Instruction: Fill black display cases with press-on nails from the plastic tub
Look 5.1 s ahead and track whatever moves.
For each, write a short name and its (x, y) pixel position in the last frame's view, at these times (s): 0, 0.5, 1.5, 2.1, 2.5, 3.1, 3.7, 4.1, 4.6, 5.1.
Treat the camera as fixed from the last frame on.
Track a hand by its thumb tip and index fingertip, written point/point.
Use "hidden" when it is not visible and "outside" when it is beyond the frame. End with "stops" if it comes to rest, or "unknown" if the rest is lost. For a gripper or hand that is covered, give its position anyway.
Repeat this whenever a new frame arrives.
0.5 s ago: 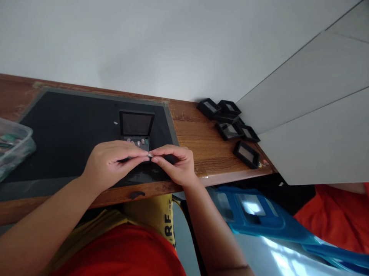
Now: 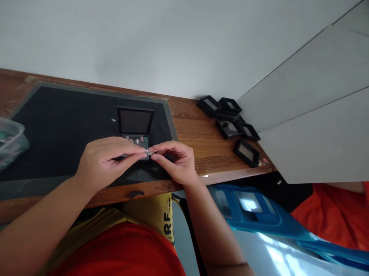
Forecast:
pale lilac press-on nail: hidden hidden hidden hidden (123, 174) (101, 200) stops
dark jewelled press-on nail: (148, 153) (145, 147) (146, 152) (146, 154) (147, 152) (142, 150) (139, 153) (145, 152) stops
left hand: (143, 152)/(144, 153) (138, 147)/(139, 148) (142, 151)/(142, 153) (143, 155)/(143, 159) (136, 146)/(137, 149) (130, 136)/(132, 136) (128, 134)/(132, 132) (129, 134)/(128, 126) (129, 137)/(122, 143) (130, 137)/(123, 142)
right hand: (151, 157)/(151, 150) (148, 151)/(145, 152) (147, 154)/(145, 156) (147, 156)/(147, 160) (151, 152)/(150, 157) (144, 149)/(142, 152) (142, 153)/(138, 153) (151, 149)/(146, 151) (146, 154)/(146, 145) (146, 151)/(143, 150)

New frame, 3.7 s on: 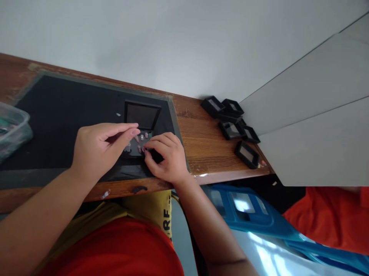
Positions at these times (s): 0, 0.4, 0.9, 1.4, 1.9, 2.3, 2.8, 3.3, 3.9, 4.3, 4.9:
dark jewelled press-on nail: (144, 149) (150, 148) (150, 148) (148, 148) (149, 149) (152, 147) (150, 146) (148, 148) (148, 148) hidden hidden
blue-grey press-on nail: hidden hidden hidden hidden hidden hidden hidden (122, 122) (126, 120) (137, 132) (151, 145)
left hand: (136, 129)/(140, 128) (136, 129)/(136, 121) (136, 133)/(128, 139) (137, 133)/(130, 137) (133, 129)/(133, 127) (128, 128)/(131, 124) (118, 121)/(123, 120) (120, 123)/(124, 121) (126, 124)/(125, 118) (136, 134)/(136, 132) (149, 145)/(153, 145)
right hand: (147, 150)/(143, 149) (156, 146)/(151, 148) (151, 150)/(151, 142) (151, 148)/(148, 147) (160, 145)/(149, 149) (162, 149)/(159, 148) (156, 148)/(151, 147) (154, 150)/(150, 150) (153, 150)/(150, 153) (157, 148)/(154, 150) (154, 150)/(150, 151)

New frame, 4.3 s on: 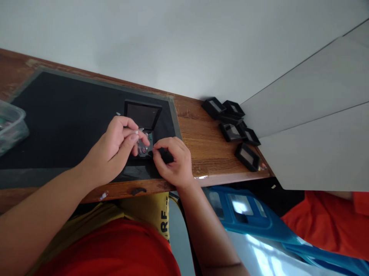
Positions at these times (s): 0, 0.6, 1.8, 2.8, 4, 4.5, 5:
blue-grey press-on nail: (137, 133) (151, 146) hidden (151, 147) hidden hidden (151, 148)
left hand: (136, 134)/(135, 132) (149, 146)/(153, 146) (148, 142)/(144, 127) (137, 136)/(133, 123) (142, 149)/(145, 138) (142, 147)/(144, 139) (147, 146)/(147, 145)
right hand: (157, 149)/(154, 152) (154, 151)/(150, 152) (143, 158)/(148, 144) (149, 152)/(150, 145) (148, 153)/(147, 151) (153, 147)/(150, 147) (153, 149)/(150, 151)

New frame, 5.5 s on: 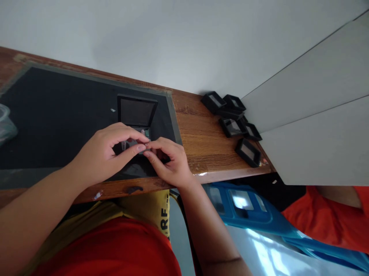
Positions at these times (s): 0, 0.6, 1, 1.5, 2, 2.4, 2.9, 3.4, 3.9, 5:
slim pink glitter press-on nail: hidden (139, 146) (133, 141) (132, 153) (130, 152) hidden hidden hidden hidden hidden
left hand: (142, 145)/(147, 142) (137, 138)/(141, 136) (133, 136)/(134, 137) (135, 142)/(135, 144) (130, 152)/(130, 150) (130, 152)/(133, 152) (128, 145)/(134, 149) (138, 146)/(138, 141) (142, 145)/(139, 145) (137, 147)/(136, 143)
right hand: (144, 153)/(142, 151) (148, 149)/(143, 144) (151, 144)/(148, 139) (149, 146)/(147, 141) (149, 146)/(147, 141) (149, 146)/(147, 141) (146, 150)/(146, 141) (151, 147)/(149, 143) (146, 149)/(146, 139) (148, 149)/(146, 140)

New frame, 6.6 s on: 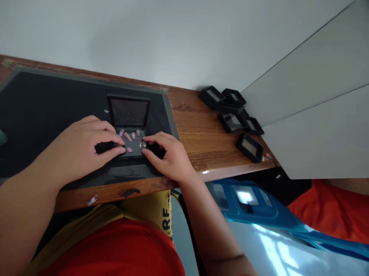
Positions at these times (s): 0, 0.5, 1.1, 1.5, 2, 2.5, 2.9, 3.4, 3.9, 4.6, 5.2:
left hand: (124, 147)/(122, 147) (116, 139)/(113, 136) (118, 144)/(119, 142) (115, 144)/(117, 145) (110, 138)/(115, 139) (115, 146)/(117, 146) (121, 148)/(118, 146) (123, 146)/(123, 147) (122, 145)/(124, 147) (123, 145)/(128, 147) (123, 145)/(125, 146)
right hand: (144, 149)/(141, 141) (144, 149)/(142, 141) (144, 149)/(142, 141) (144, 150)/(141, 141) (144, 149)/(141, 141) (143, 149)/(141, 141) (143, 149)/(141, 141) (143, 149)/(141, 141) (143, 150)/(141, 139) (128, 165)/(127, 155) (125, 169)/(126, 152)

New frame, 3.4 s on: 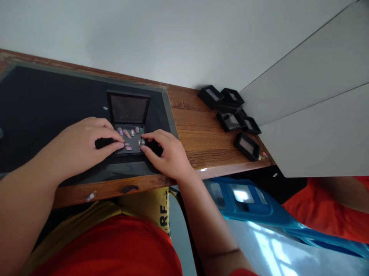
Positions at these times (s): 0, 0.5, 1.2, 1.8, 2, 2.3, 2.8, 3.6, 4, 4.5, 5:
left hand: (122, 142)/(122, 144) (121, 142)/(123, 144) (122, 142)/(128, 144) (122, 141)/(124, 143) (120, 141)/(123, 143) (120, 141)/(123, 138) (121, 141)/(119, 137) (112, 135)/(111, 131) (120, 140)/(118, 137) (122, 137)/(128, 131) (126, 141)/(128, 137)
right hand: (143, 146)/(140, 138) (143, 147)/(140, 137) (127, 162)/(126, 151) (124, 165)/(125, 149) (122, 166)/(123, 148) (123, 168)/(125, 146) (123, 169)/(125, 144) (121, 171)/(126, 141) (125, 167)/(126, 143) (148, 143)/(140, 141) (144, 144)/(141, 140)

